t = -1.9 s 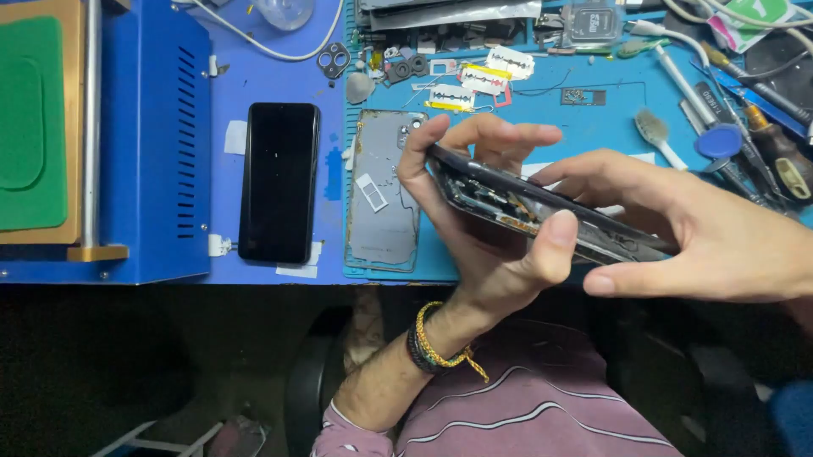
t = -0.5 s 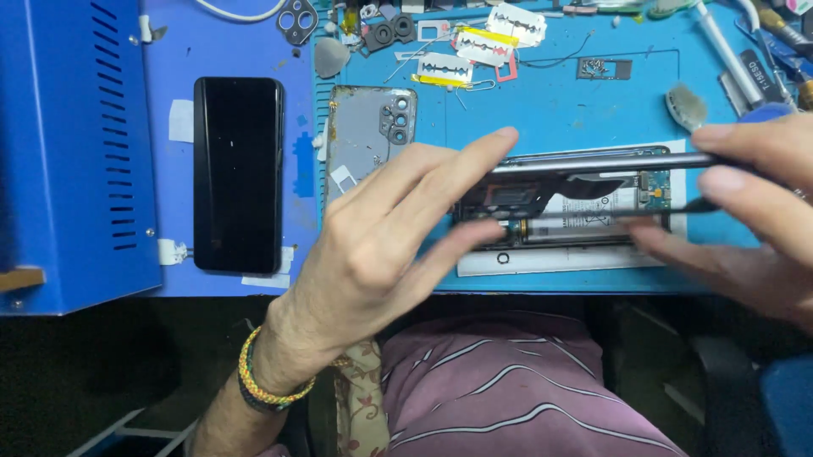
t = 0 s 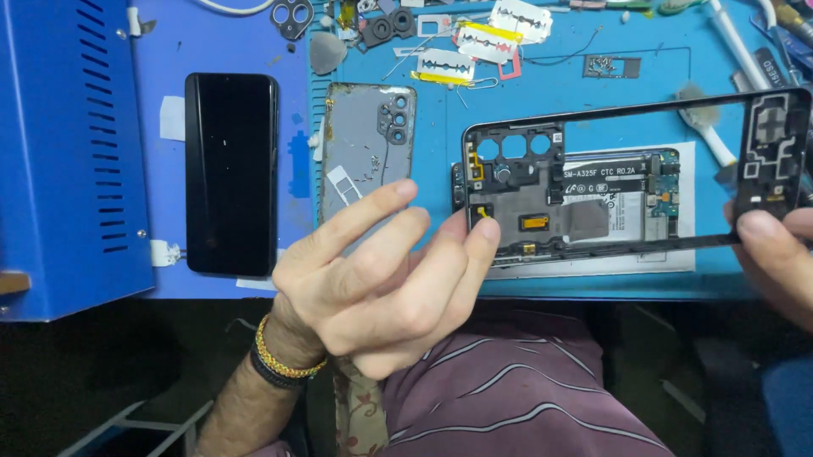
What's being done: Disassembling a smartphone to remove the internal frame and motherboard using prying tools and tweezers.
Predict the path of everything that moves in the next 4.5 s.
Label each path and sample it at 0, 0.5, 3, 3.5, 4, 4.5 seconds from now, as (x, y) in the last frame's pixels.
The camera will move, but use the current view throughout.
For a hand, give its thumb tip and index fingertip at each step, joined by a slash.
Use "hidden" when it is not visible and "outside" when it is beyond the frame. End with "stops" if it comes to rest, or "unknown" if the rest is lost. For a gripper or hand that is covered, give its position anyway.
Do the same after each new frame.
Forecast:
opened phone body with battery and motherboard: (567, 206) (567, 206) (567, 206) (567, 206) (567, 206) (577, 193)
black phone internal frame: (635, 178) (601, 199) (577, 74) stops
left hand: (490, 225)/(494, 232) (463, 206)/(470, 230) (473, 305)/(468, 302) (484, 294)/(492, 299) (555, 283)/(540, 219) (612, 272)/(590, 142)
right hand: (737, 224)/(725, 233) (782, 312)/(746, 282) (774, 248)/outside outside/(775, 256) (791, 194)/(772, 198) (762, 194)/(768, 180)

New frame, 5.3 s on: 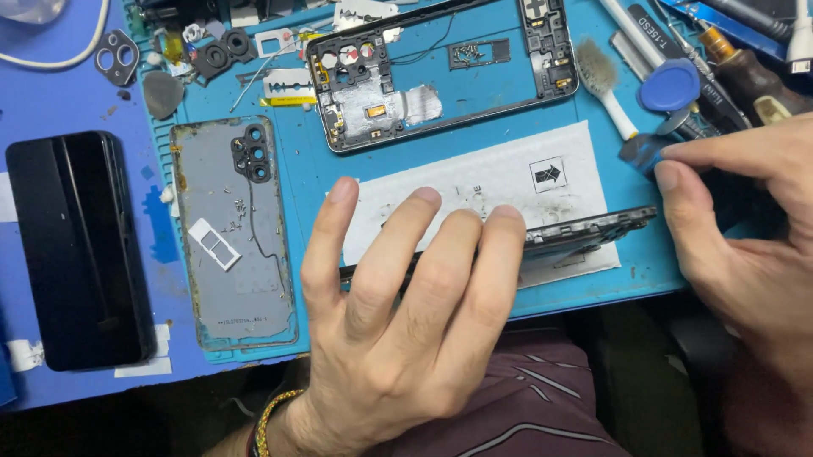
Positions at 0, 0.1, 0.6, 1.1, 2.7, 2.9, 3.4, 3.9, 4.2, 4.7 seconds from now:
opened phone body with battery and motherboard: (502, 251) (502, 249) (462, 219) (448, 235) stops
left hand: (491, 237)/(507, 220) (496, 233)/(510, 218) (497, 308)/(449, 122) (401, 296)/(292, 196) (411, 294)/(231, 194) (419, 330)/(325, 209) (509, 291)/(438, 176) (489, 304)/(420, 188) (486, 301)/(414, 190) (487, 302)/(409, 184)

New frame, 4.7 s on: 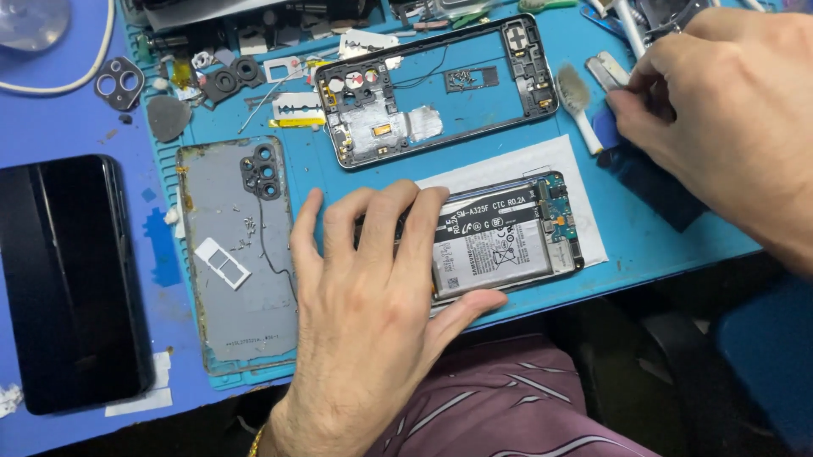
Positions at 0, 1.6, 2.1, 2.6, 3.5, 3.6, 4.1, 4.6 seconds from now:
opened phone body with battery and motherboard: (467, 244) (467, 244) (463, 262) (482, 291) (460, 298) (462, 299) (465, 297) (473, 293)
thin metal blade prying tool: hidden hidden (694, 198) (669, 246) (691, 270) (687, 271) (634, 287) (622, 282)
left hand: (507, 300)/(434, 192) (519, 314)/(440, 208) (510, 319)/(469, 219) (536, 296)/(505, 235) (567, 297)/(515, 243) (570, 296)/(514, 242) (581, 295)/(508, 243) (587, 291)/(511, 242)
right hand: (612, 89)/(651, 84) (692, 63)/(667, 55) (732, 295)/(681, 208) (654, 232)/(659, 239) (685, 282)/(678, 263) (640, 297)/(688, 272) (658, 307)/(659, 299) (631, 319)/(688, 309)

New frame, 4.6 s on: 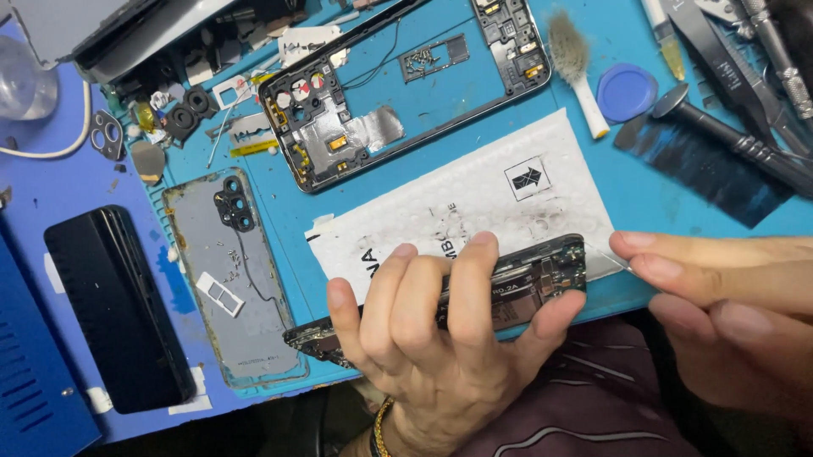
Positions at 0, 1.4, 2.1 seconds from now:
thin metal blade prying tool: (648, 275) (676, 255) (719, 210)
left hand: (577, 301)/(477, 243) (576, 300)/(483, 238) (540, 318)/(486, 242)
right hand: (667, 317)/(730, 325) (715, 258)/(679, 254) (773, 210)/(714, 198)

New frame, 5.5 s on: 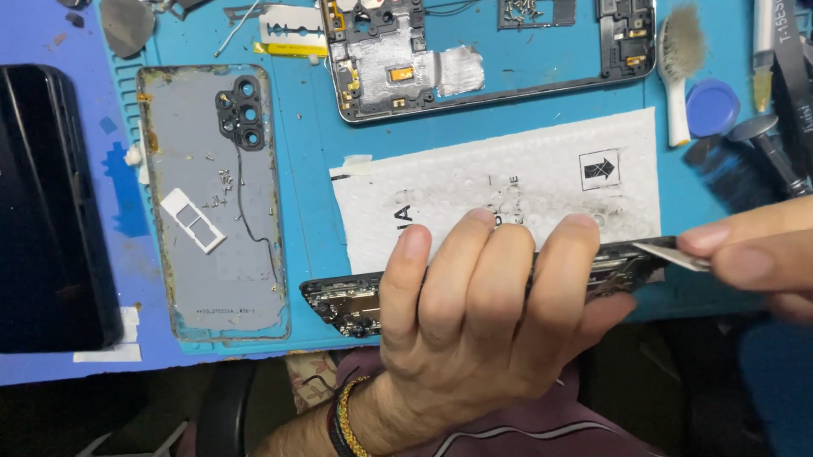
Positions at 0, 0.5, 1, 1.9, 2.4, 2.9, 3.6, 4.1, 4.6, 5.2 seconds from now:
opened phone body with battery and motherboard: (489, 284) (483, 293) (492, 294) (445, 361) (433, 332) (407, 327) (410, 319) (389, 326) (385, 402) (579, 285)
thin metal blade prying tool: hidden (690, 242) (689, 245) (686, 251) (720, 196) (608, 232) (628, 207) (642, 192) (690, 199) outside
left hand: (629, 319)/(573, 225) (626, 330)/(576, 262) (624, 284)/(585, 279) (474, 382)/(370, 270) (438, 325)/(386, 291) (422, 324)/(370, 286) (436, 325)/(372, 281) (415, 332)/(337, 254) (430, 416)/(231, 111) unknown

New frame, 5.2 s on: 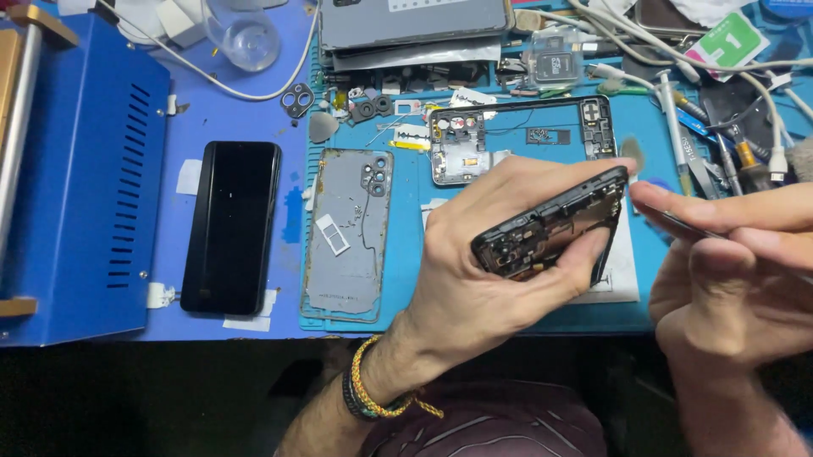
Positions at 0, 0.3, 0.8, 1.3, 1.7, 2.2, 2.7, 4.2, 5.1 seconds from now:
opened phone body with battery and motherboard: (559, 228) (564, 232) (544, 222) (530, 222) (538, 214) (553, 199) (556, 206) (566, 203) (570, 205)
thin metal blade prying tool: (705, 232) (717, 218) (695, 203) (695, 222) (689, 224) hidden hidden (709, 188) (690, 184)
left hand: (602, 228)/(609, 174) (612, 232)/(629, 174) (593, 230)/(589, 158) (572, 224)/(559, 163) (577, 220)/(567, 161) (600, 234)/(554, 146) (588, 229)/(560, 143) (603, 220)/(594, 150) (612, 219)/(599, 150)
right hand: (729, 237)/(756, 235) (780, 229)/(732, 207) (730, 184)/(688, 196) (659, 194)/(630, 197) (690, 212)/(656, 204) (725, 179)/(684, 165) unknown

